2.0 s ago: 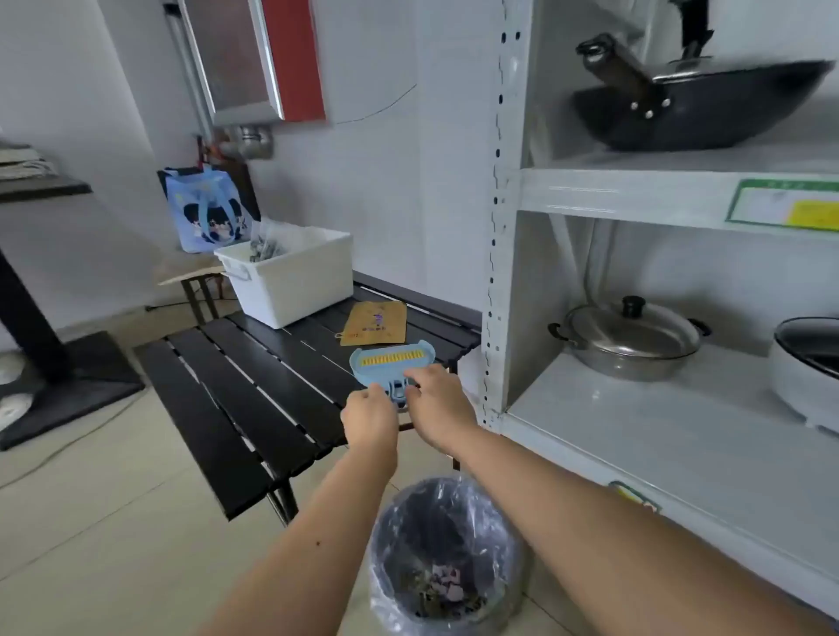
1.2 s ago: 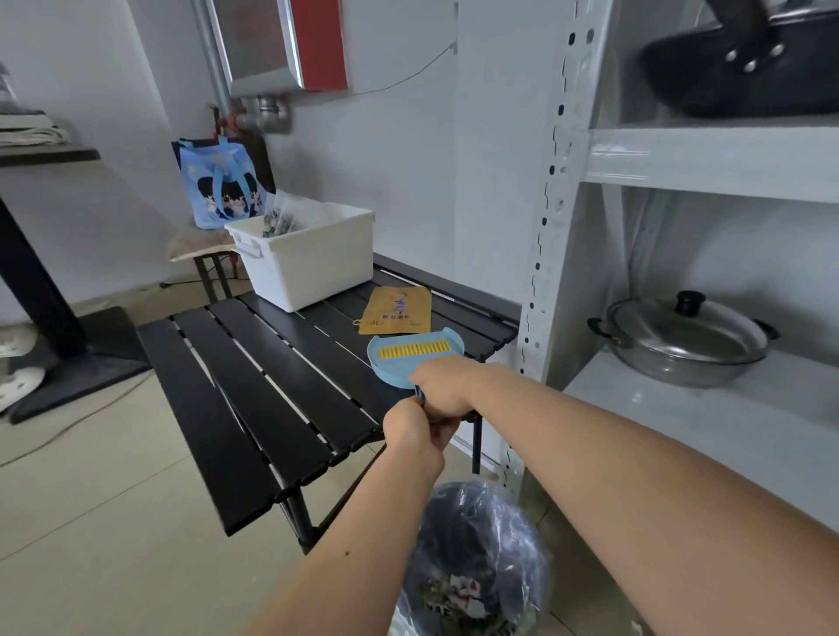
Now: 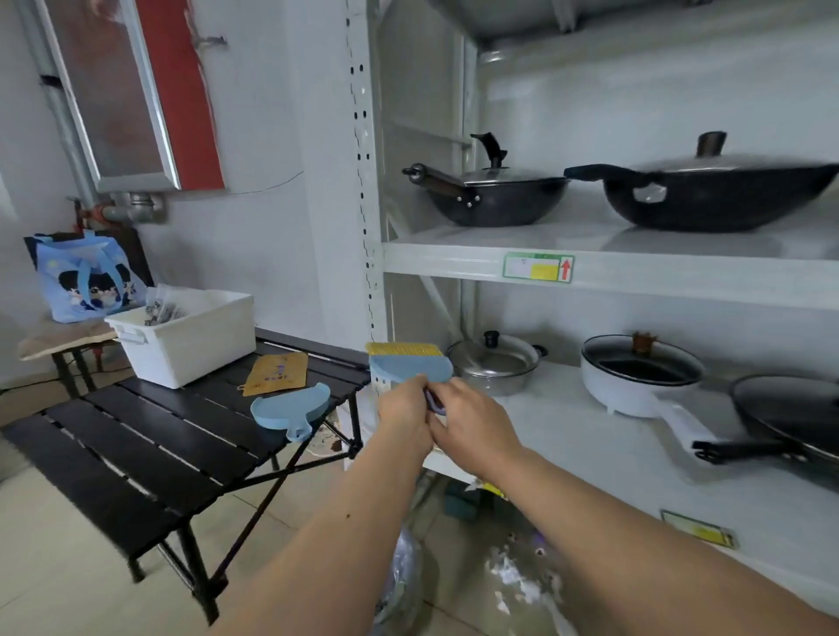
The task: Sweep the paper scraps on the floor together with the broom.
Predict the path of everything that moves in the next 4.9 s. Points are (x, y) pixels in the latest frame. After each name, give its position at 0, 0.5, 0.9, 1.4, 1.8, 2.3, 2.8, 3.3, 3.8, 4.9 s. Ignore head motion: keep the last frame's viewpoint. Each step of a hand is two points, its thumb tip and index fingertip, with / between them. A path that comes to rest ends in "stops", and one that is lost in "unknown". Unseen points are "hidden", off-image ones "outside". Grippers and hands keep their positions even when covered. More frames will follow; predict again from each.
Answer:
small blue broom with yellow bristles: (410, 368) (554, 423) (581, 533) (566, 565) (541, 563) (527, 545) (522, 550) (513, 582) (534, 581) (524, 623)
pile of white paper scraps: (524, 580) (524, 580) (524, 580) (524, 580) (524, 580) (524, 580) (524, 580) (518, 604) (543, 610) outside
left hand: (428, 385)/(432, 387) (560, 435)/(569, 439) (526, 455)/(539, 473) (519, 467)/(511, 452) (514, 465)/(508, 460) (509, 472)/(505, 461) stops
right hand: (421, 398)/(423, 387) (572, 454)/(561, 450) (599, 555)/(596, 555) (585, 583)/(582, 578) (556, 570)/(555, 571) (528, 561)/(531, 549) (519, 565)/(521, 564) (527, 588)/(522, 581) (550, 586)/(544, 579) (542, 632)/(538, 629)

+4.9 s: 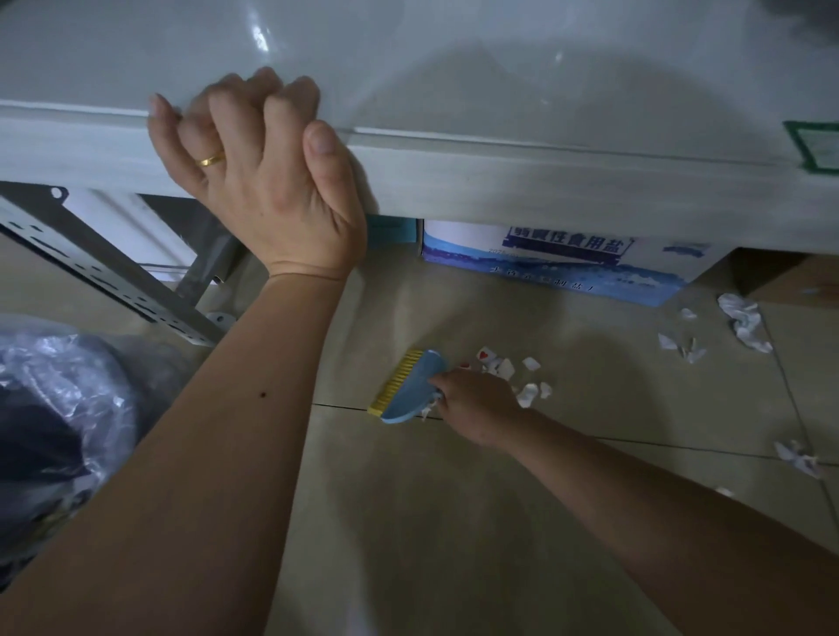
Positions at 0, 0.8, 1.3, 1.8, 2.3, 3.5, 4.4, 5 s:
small blue broom with yellow bristles: (412, 387) (552, 389) (503, 344) (591, 404) (622, 450) (708, 347) (741, 328) (744, 354)
pile of white paper scraps: (509, 376) (541, 436) (527, 414) (591, 459) (609, 392) (695, 417) (685, 404) (682, 405)
right hand: (440, 393)/(434, 385) (580, 399)/(569, 382) (533, 368)/(520, 342) (620, 418)/(605, 396) (656, 446)/(624, 423) (759, 375)/(729, 352) (739, 363)/(738, 337) (734, 370)/(723, 377)

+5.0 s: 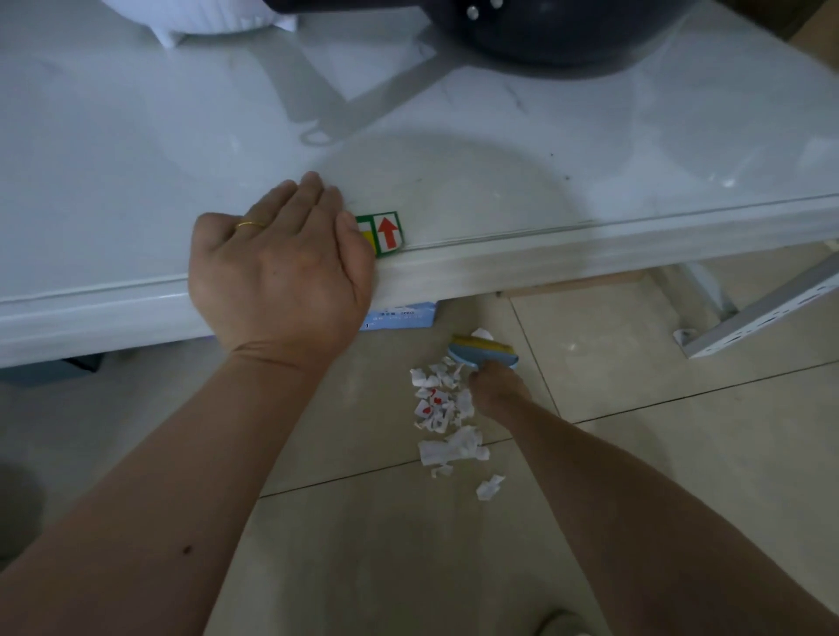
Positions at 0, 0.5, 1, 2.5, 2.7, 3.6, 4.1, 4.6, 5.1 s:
small blue broom with yellow bristles: (482, 354) (559, 384) (498, 430) (516, 490) (448, 453) (454, 487) (512, 440) (439, 408) (402, 403)
pile of white paper scraps: (446, 413) (442, 438) (432, 432) (412, 480) (394, 472) (395, 471) (403, 463) (383, 468) (392, 478)
left hand: (331, 199)/(324, 186) (325, 201)/(320, 186) (328, 202)/(324, 188) (334, 208)/(333, 209) (335, 208)/(334, 203) (338, 209)/(336, 208) (340, 210)/(338, 210) (346, 223)/(342, 233) (226, 384)/(205, 309)
right hand: (474, 371)/(477, 377) (553, 401)/(551, 408) (472, 441)/(472, 433) (484, 491)/(499, 485) (429, 474)/(427, 471) (417, 481)/(446, 474) (458, 481)/(475, 481) (444, 433)/(437, 443) (425, 438)/(389, 468)

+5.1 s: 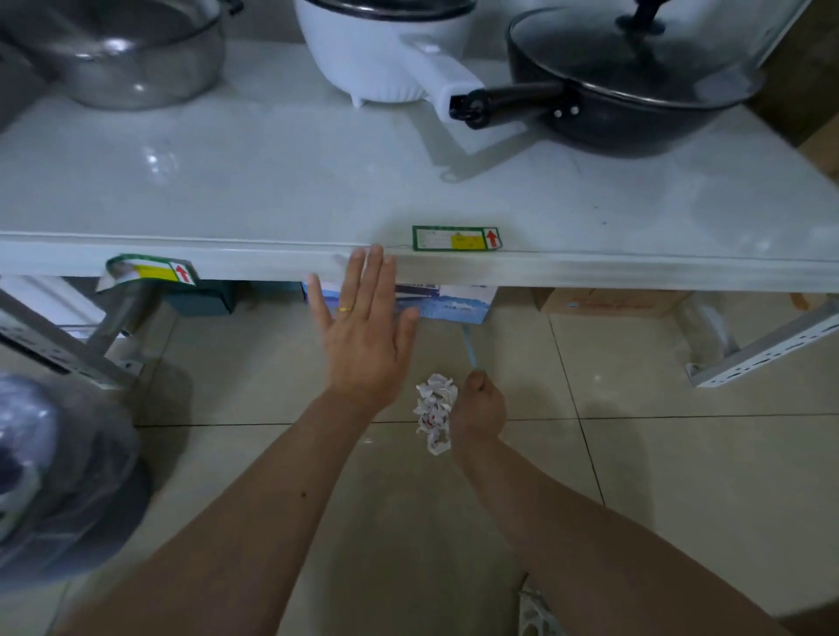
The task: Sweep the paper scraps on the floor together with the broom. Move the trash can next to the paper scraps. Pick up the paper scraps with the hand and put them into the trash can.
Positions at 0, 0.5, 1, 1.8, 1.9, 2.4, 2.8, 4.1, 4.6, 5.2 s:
small blue broom with yellow bristles: (471, 351) (322, 352) (372, 394) (357, 478) (364, 490) (385, 538) (385, 521) hidden (389, 539) (389, 539)
gray trash can with plastic liner: (59, 472) (59, 472) (59, 472) (59, 472) (59, 472) (59, 472) (59, 472) (121, 416) (304, 340) (301, 342)
left hand: (410, 297)/(386, 264) (334, 364)/(351, 399) (372, 446)/(388, 453) (374, 505)/(382, 499) (379, 515)/(388, 508) (386, 583)/(394, 613) (387, 547)/(387, 572) (93, 496)/(119, 485) (286, 400)/(278, 410) (367, 372)/(362, 356)
right hand: (483, 376)/(456, 392) (330, 379)/(312, 391) (360, 455)/(358, 437) (364, 509)/(355, 517) (362, 533)/(368, 525) (375, 586)/(376, 603) (369, 558)/(393, 514) (126, 493)/(128, 460) (323, 402)/(328, 369) (421, 404)/(426, 378)

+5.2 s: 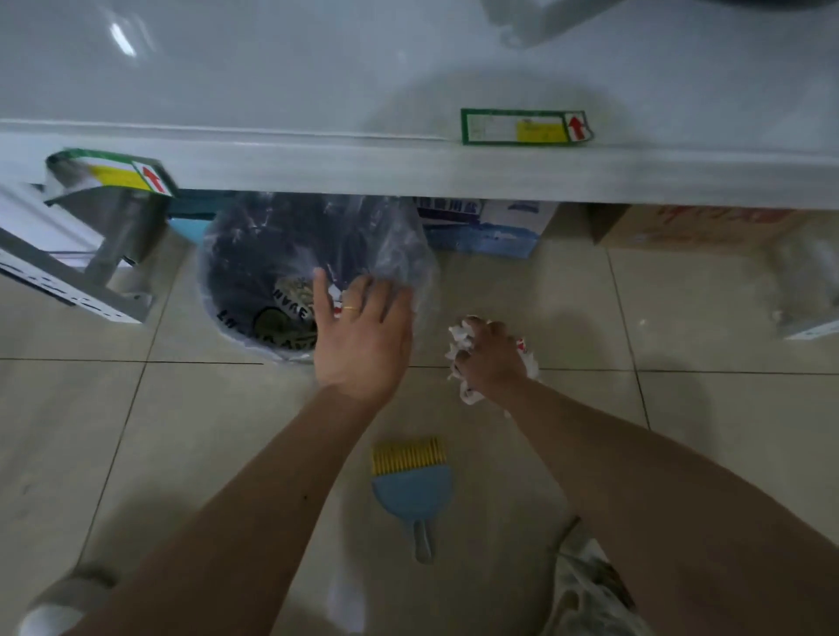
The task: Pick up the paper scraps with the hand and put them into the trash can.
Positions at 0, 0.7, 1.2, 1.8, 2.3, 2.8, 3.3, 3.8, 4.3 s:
pile of white paper scraps: (488, 363) (486, 363) (471, 400) (471, 400) (471, 400) (471, 400) (513, 379) (497, 401) (503, 405)
wad of white paper scraps: hidden hidden (472, 362) (454, 256) (318, 275) (329, 299) stops
left hand: (398, 314)/(392, 295) (384, 297)/(386, 281) (379, 305)/(384, 285) (363, 347)/(387, 329) (353, 365)/(365, 366) (427, 362)/(433, 353) (501, 395)/(474, 337) (488, 425)/(455, 359) (485, 430)/(461, 352)
right hand: (458, 351)/(464, 322) (451, 392)/(446, 338) (474, 363)/(467, 352) (456, 244)/(449, 244) (300, 274)/(297, 256) (377, 262)/(371, 233) (538, 364)/(532, 335) (512, 372)/(506, 337) (527, 422)/(547, 385)

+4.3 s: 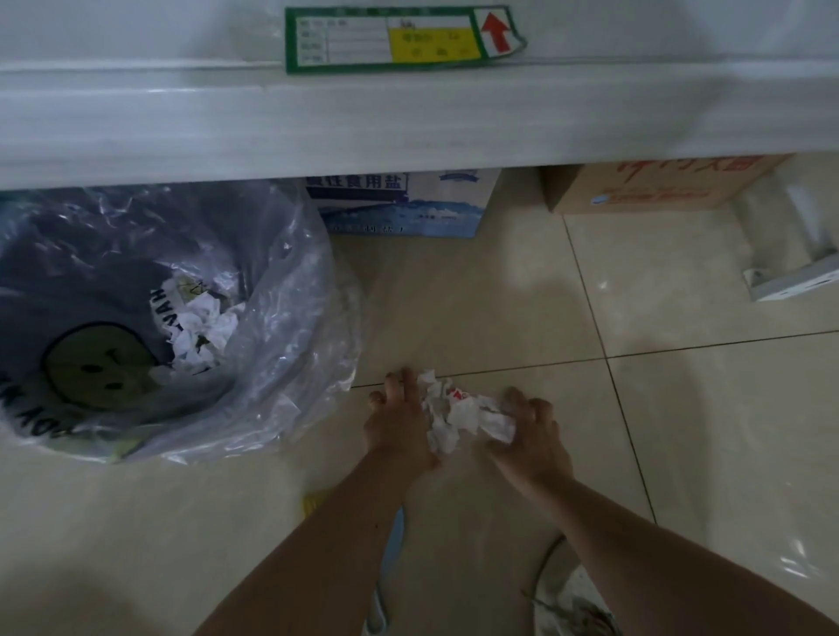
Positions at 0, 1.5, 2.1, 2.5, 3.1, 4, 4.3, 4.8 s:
pile of white paper scraps: (461, 413) (336, 286) (229, 319) (199, 322) stops
left hand: (439, 455)/(403, 362) (268, 294)/(274, 263) (119, 334)/(63, 219) (252, 327)/(251, 252) (394, 407)/(395, 354) (399, 347)/(403, 343) (309, 298)/(336, 310) (86, 403)/(44, 356)
right hand: (488, 438)/(508, 388) (277, 300)/(287, 302) (176, 330)/(160, 285) (295, 290)/(309, 274) (436, 390)/(432, 373) (413, 320)/(406, 316) (309, 238)/(300, 235) (285, 334)/(301, 277)

